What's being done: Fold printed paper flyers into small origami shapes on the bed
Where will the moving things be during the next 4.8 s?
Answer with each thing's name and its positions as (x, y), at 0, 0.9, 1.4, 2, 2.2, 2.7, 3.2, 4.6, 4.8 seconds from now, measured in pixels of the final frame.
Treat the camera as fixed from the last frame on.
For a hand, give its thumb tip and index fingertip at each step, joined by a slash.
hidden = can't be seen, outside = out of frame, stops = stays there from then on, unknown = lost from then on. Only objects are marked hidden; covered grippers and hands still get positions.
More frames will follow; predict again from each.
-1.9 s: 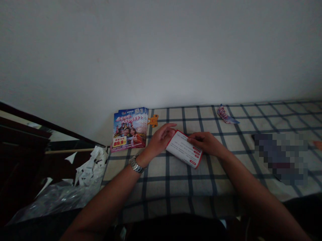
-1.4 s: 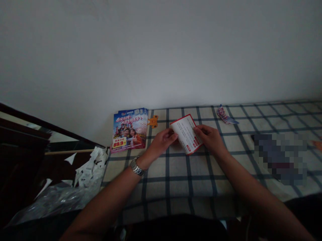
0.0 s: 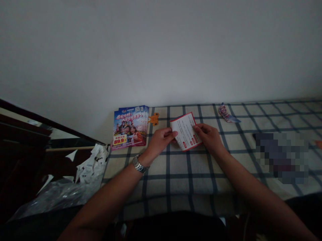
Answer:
left hand: (178, 133)/(180, 132) (175, 128)/(178, 133) (173, 127)/(172, 124) (172, 127)/(170, 129) (170, 125)/(170, 128) (171, 126)/(170, 129) (176, 130)/(174, 132) stops

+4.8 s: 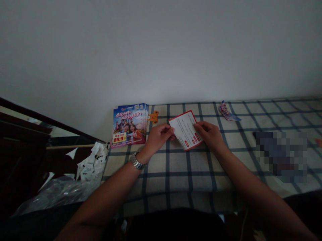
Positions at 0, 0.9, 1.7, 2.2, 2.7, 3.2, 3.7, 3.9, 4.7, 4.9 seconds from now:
red and white paper flyer: (186, 131) (184, 148) (180, 137) stops
left hand: (175, 128)/(174, 132) (176, 134)/(180, 131) (168, 127)/(171, 125) (168, 128)/(171, 126) (169, 129)/(172, 127) (168, 128)/(171, 126) (168, 129)/(171, 127) (168, 129)/(171, 127) (174, 134)/(175, 131) (174, 136)/(176, 130)
right hand: (194, 125)/(193, 128) (187, 138)/(185, 141) (194, 128)/(192, 126) (193, 130)/(192, 128) (193, 130)/(191, 129) (192, 129)/(191, 129) stops

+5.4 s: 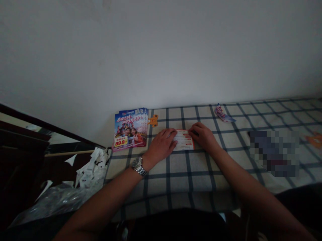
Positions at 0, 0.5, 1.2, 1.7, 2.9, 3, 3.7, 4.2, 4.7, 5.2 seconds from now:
left hand: (177, 142)/(178, 133) (176, 144)/(180, 134) (176, 144)/(183, 135) stops
right hand: (190, 132)/(188, 133) (190, 132)/(188, 133) (192, 139)/(189, 136) (194, 137)/(189, 134) (186, 162)/(180, 151) (186, 162)/(180, 150) (198, 161)/(190, 151) (199, 161)/(191, 151) (200, 160)/(192, 151) (200, 158)/(193, 149)

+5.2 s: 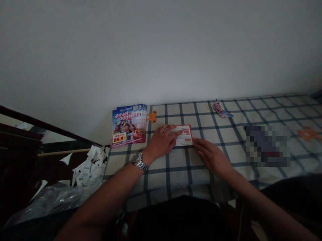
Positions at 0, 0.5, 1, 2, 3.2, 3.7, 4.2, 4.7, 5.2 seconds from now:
left hand: (175, 140)/(183, 131) (174, 136)/(177, 127) (178, 144)/(183, 137) stops
right hand: (198, 153)/(191, 144) (191, 149)/(184, 140) (191, 141)/(185, 138) (188, 131)/(186, 131) (190, 146)/(188, 140) (188, 133)/(187, 133) (187, 122)/(186, 123) stops

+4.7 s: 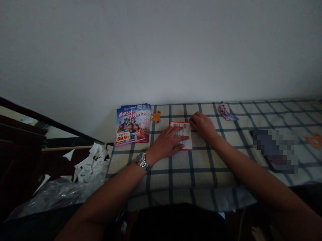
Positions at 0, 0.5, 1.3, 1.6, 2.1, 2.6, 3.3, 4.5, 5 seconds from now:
left hand: (183, 146)/(189, 138) (183, 146)/(189, 138) (183, 145)/(188, 135) (183, 149)/(184, 141) (182, 144)/(182, 142) (182, 142)/(182, 141) (178, 139)/(179, 137) (177, 136)/(181, 127) (178, 135)/(181, 127)
right hand: (190, 120)/(189, 122) (191, 123)/(190, 123) (189, 137)/(186, 133) (190, 137)/(187, 133) (191, 136)/(188, 133) (191, 141)/(188, 140) (192, 139)/(190, 137) (191, 134)/(189, 133) (190, 133)/(189, 132)

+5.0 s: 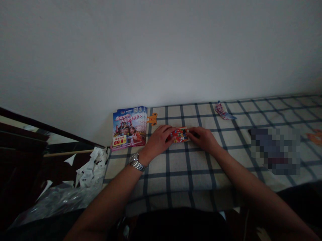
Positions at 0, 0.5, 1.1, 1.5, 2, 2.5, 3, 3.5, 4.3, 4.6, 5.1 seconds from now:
red and white paper flyer: (179, 135) (179, 135) (180, 137) (180, 138) (180, 139) (179, 142) (177, 134) (179, 136) (180, 140) stops
left hand: (175, 137)/(178, 129) (176, 138)/(178, 130) (175, 138)/(179, 130) (175, 138)/(179, 130) (175, 139)/(181, 131) (179, 140)/(182, 136) (173, 132)/(172, 129) (177, 134)/(175, 130) (178, 131)/(176, 131) (176, 132)/(174, 134) (176, 132)/(173, 134)
right hand: (188, 134)/(186, 133) (187, 133)/(186, 131) (187, 134)/(185, 129) (188, 135)/(186, 131) (188, 135)/(185, 130) (187, 135)/(185, 131) (183, 132)/(182, 128) (185, 130)/(183, 127) (184, 133)/(184, 130) (184, 134)/(184, 129) (186, 133)/(187, 132)

